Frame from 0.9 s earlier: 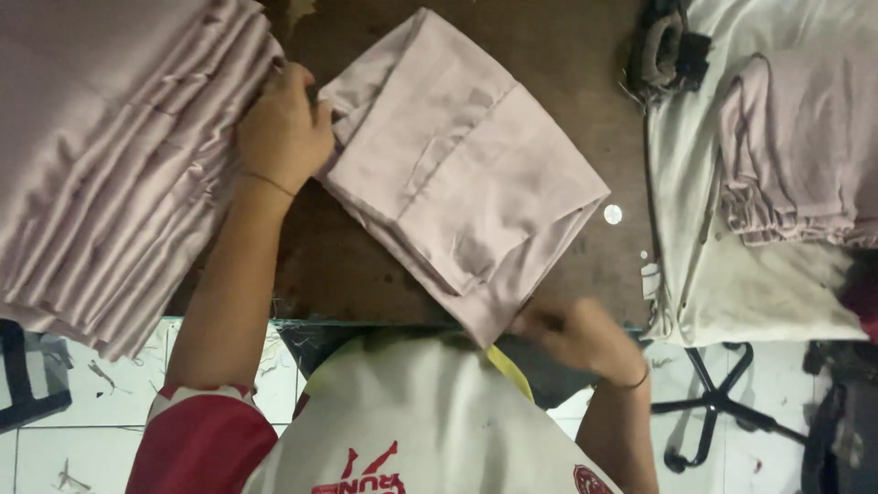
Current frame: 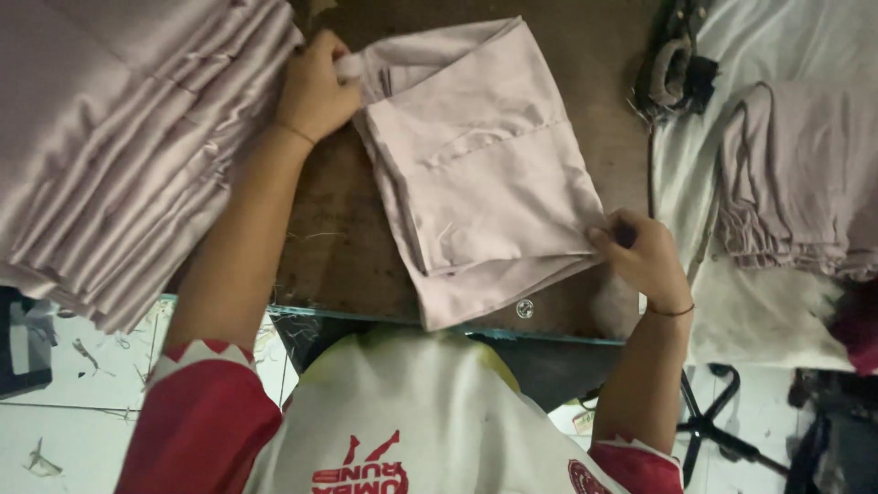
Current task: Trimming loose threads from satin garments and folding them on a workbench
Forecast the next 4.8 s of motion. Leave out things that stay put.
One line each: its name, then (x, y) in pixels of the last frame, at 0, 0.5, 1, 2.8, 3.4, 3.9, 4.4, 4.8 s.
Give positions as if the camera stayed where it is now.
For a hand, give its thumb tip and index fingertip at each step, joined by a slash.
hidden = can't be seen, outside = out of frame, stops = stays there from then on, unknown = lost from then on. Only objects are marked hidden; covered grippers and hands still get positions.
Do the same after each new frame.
folded pink satin garment: (477, 172) (476, 180) (463, 187) outside outside hidden hidden hidden
pink satin trousers with elastic waistband: (807, 167) (807, 167) (807, 167) (807, 167) (807, 167) (807, 167) outside outside
small black thread snips: (620, 235) (638, 183) (480, 325) outside (448, 41) (797, 224) hidden hidden
left hand: (355, 78)/(346, 61) (338, 155)/(336, 125) (560, 19)/(545, 15) unknown
right hand: (596, 233)/(620, 248) (609, 194)/(629, 203) (454, 339)/(452, 328) outside (425, 41)/(430, 71) (763, 202)/(753, 217) (754, 207)/(805, 206) (737, 247)/(837, 215)

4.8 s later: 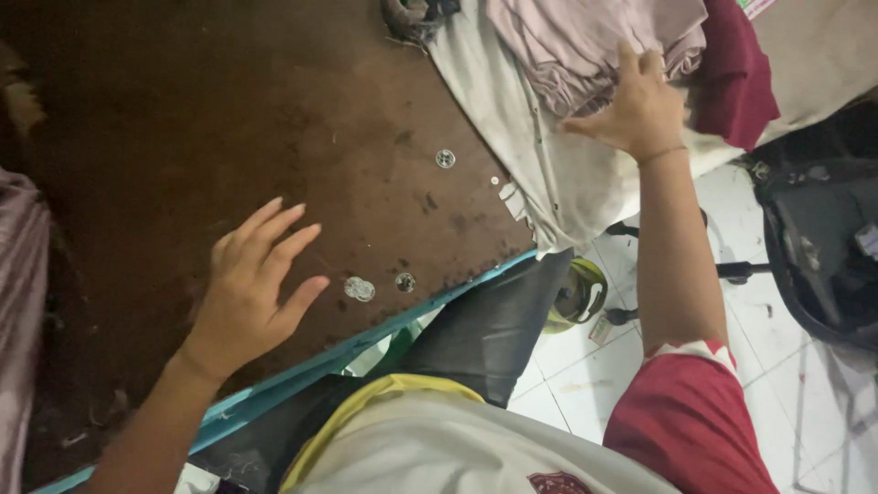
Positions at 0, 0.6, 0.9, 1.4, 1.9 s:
pink satin trousers with elastic waistband: (594, 41) (585, 30) (581, 20) (568, 44) (572, 28)
left hand: (321, 280)/(313, 231) (375, 219)/(396, 211) (443, 114)/(469, 136) (519, 128)/(515, 69) (525, 60)/(527, 66)
right hand: (557, 120)/(617, 40) (615, 12)/(621, 8) (564, 63)/(550, 27) (692, 48)/(695, 65) (650, 54)/(655, 55)

